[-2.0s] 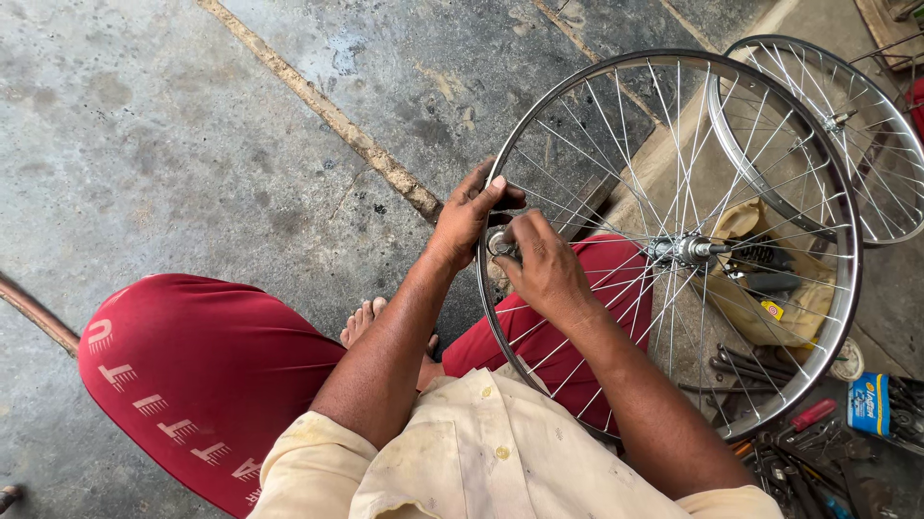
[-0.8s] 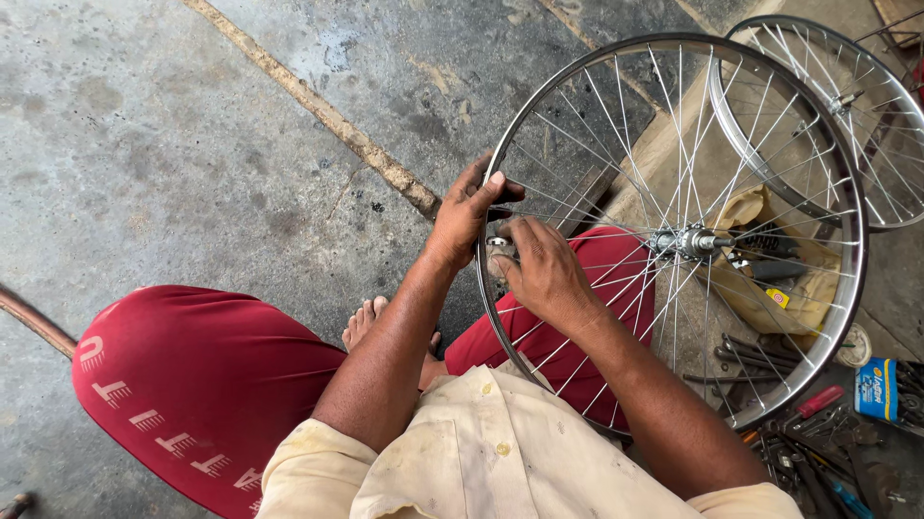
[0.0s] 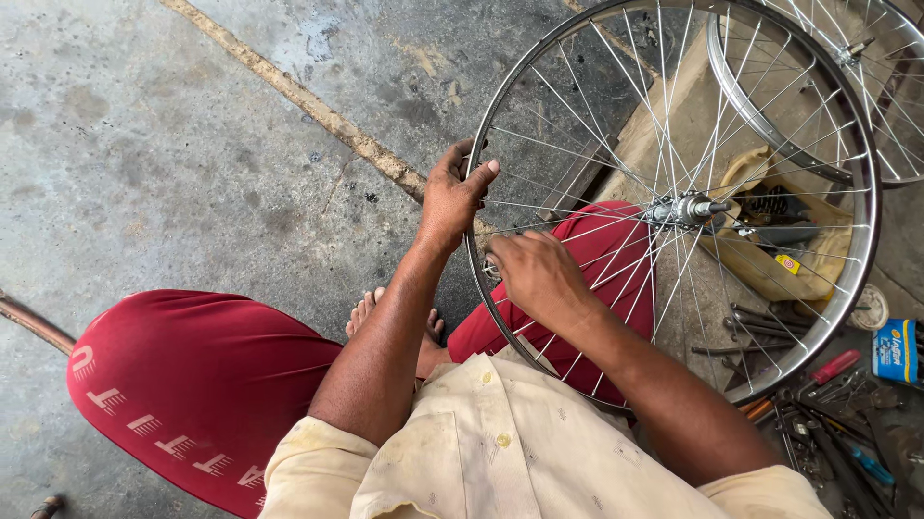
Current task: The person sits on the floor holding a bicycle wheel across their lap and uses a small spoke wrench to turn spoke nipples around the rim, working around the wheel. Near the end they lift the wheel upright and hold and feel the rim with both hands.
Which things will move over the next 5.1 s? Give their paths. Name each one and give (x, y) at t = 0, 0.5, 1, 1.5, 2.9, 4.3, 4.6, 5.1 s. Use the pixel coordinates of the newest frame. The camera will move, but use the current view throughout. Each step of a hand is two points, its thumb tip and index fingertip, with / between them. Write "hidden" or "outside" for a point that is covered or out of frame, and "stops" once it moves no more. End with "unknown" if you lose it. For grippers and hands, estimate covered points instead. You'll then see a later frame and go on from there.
small round metal spoke wrench: (492, 267) (506, 250) (478, 232) (473, 231) (472, 233) (482, 232) (485, 252) (520, 253)
left hand: (498, 166)/(480, 146) (494, 164)/(481, 149) (465, 152)/(475, 143) (470, 149)/(480, 138) (463, 151)/(475, 142) (469, 152)/(478, 141) (469, 153)/(480, 156) (493, 174)/(481, 165)
right hand: (492, 260)/(496, 253) (511, 269)/(519, 250) (490, 225)/(490, 228) (488, 238)/(486, 229) (487, 239)/(487, 224) (477, 238)/(490, 220) (487, 262)/(492, 241) (525, 275)/(527, 257)

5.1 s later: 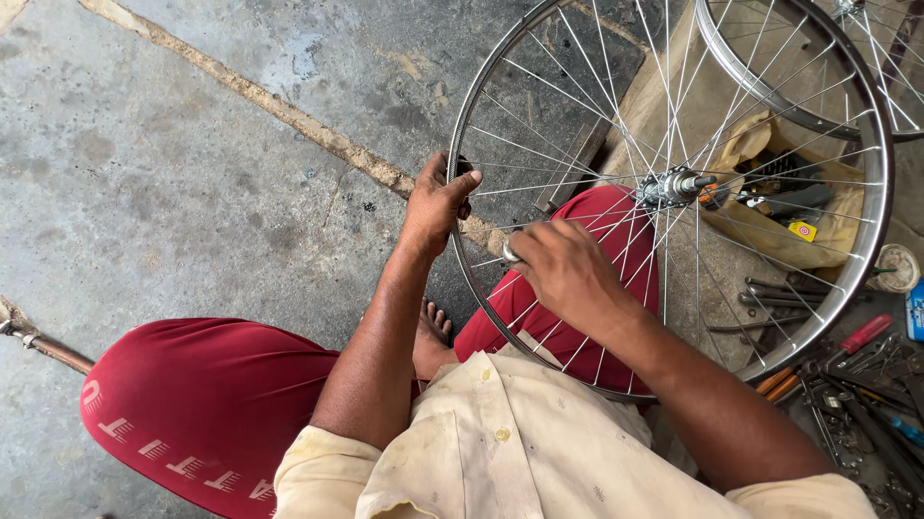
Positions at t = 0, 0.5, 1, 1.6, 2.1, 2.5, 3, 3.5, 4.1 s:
small round metal spoke wrench: (511, 251) (484, 264) stops
right hand: (518, 272)/(518, 254) (486, 284)/(491, 268) (491, 284)/(499, 252) (490, 278)/(492, 249) (491, 274)/(486, 250) (495, 268)/(493, 243) (490, 278)/(491, 254) (491, 283)/(490, 250) (489, 286)/(488, 250)

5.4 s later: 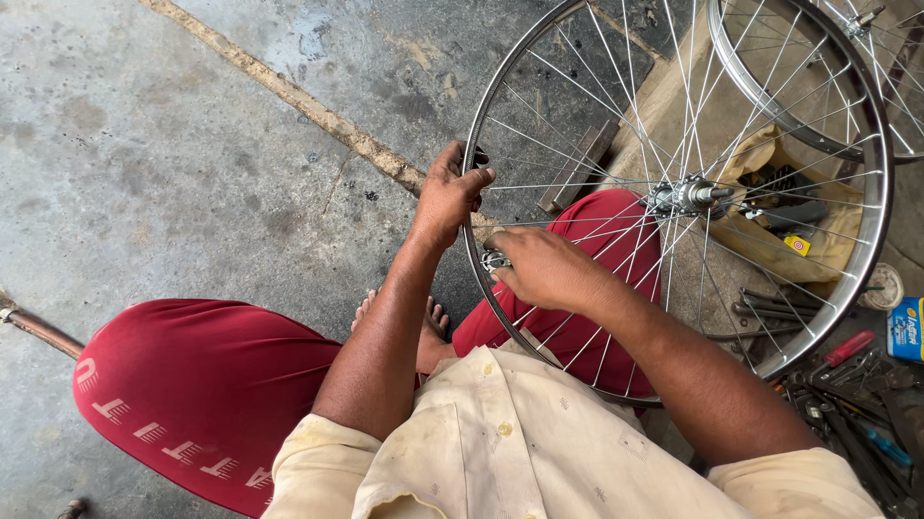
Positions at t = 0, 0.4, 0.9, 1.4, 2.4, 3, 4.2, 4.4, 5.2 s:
right hand: (494, 280)/(493, 250) (499, 270)/(489, 239) (500, 255)/(498, 246) (499, 276)/(488, 259) (491, 269)/(498, 260) (497, 277)/(500, 236) (500, 266)/(497, 259) (494, 291)/(493, 249) (499, 288)/(502, 269)

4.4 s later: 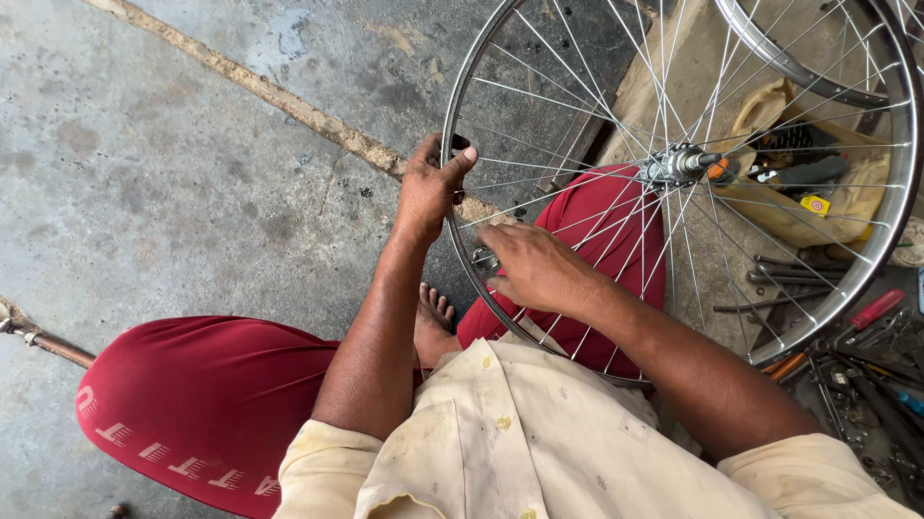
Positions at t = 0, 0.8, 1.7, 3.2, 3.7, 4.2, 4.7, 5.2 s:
small round metal spoke wrench: (485, 259) (490, 268) (493, 272) (485, 242) stops
right hand: (491, 283)/(487, 240) (495, 279)/(497, 259) (508, 284)/(500, 255) (498, 241)/(489, 223) (491, 259)/(483, 228) (491, 261)/(482, 223) (490, 263)/(485, 224) (496, 230)/(482, 209)

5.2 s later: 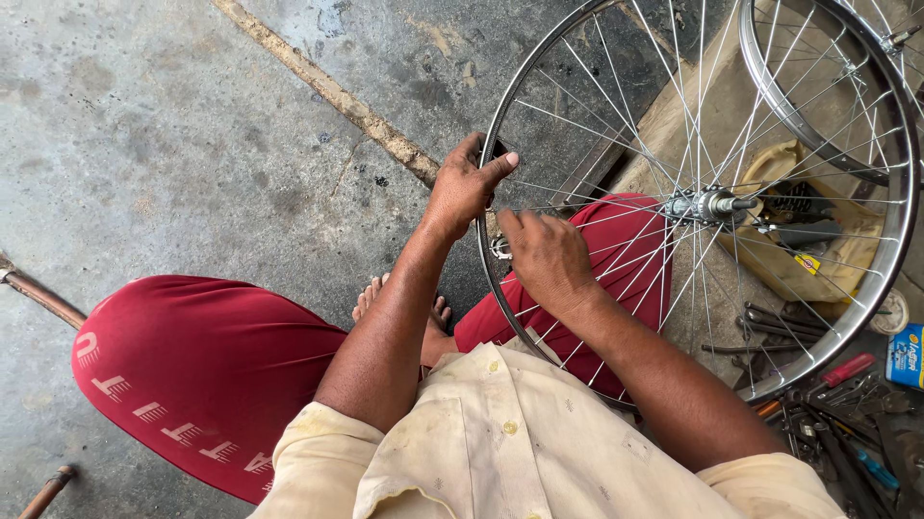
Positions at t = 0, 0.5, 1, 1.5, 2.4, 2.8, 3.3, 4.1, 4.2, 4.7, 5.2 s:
right hand: (514, 238)/(505, 215) (503, 265)/(509, 239) (519, 268)/(525, 251) (503, 251)/(498, 241) (507, 274)/(513, 251) (499, 270)/(495, 236) (499, 269)/(503, 246) (507, 248)/(503, 234) (502, 251)/(501, 246) (505, 273)/(506, 243) (513, 279)/(509, 253)

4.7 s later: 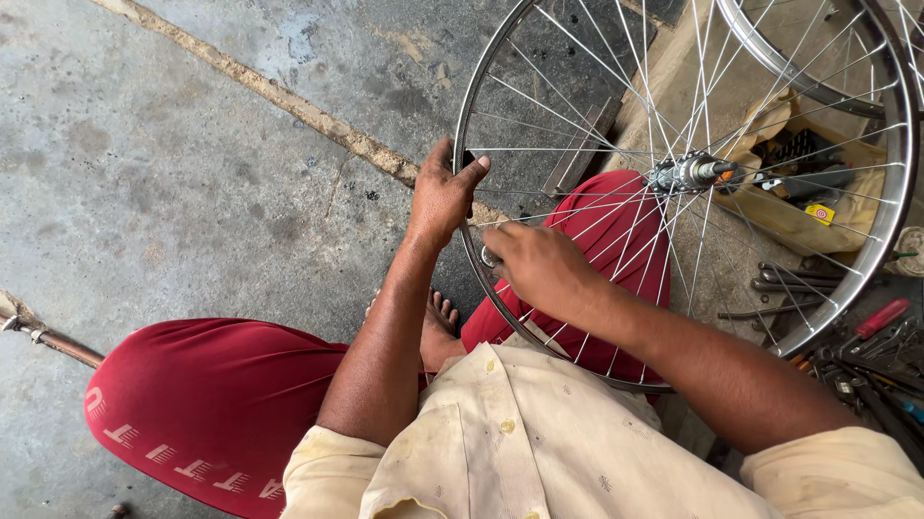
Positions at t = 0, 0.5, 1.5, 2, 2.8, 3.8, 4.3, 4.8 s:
small round metal spoke wrench: (491, 255) (489, 263) (504, 268) stops
right hand: (496, 271)/(491, 241) (505, 276)/(499, 250) (531, 300)/(524, 284) (521, 272)/(513, 256) (511, 293)/(519, 263) (512, 285)/(510, 246) (515, 283)/(508, 249) (519, 266)/(506, 242)

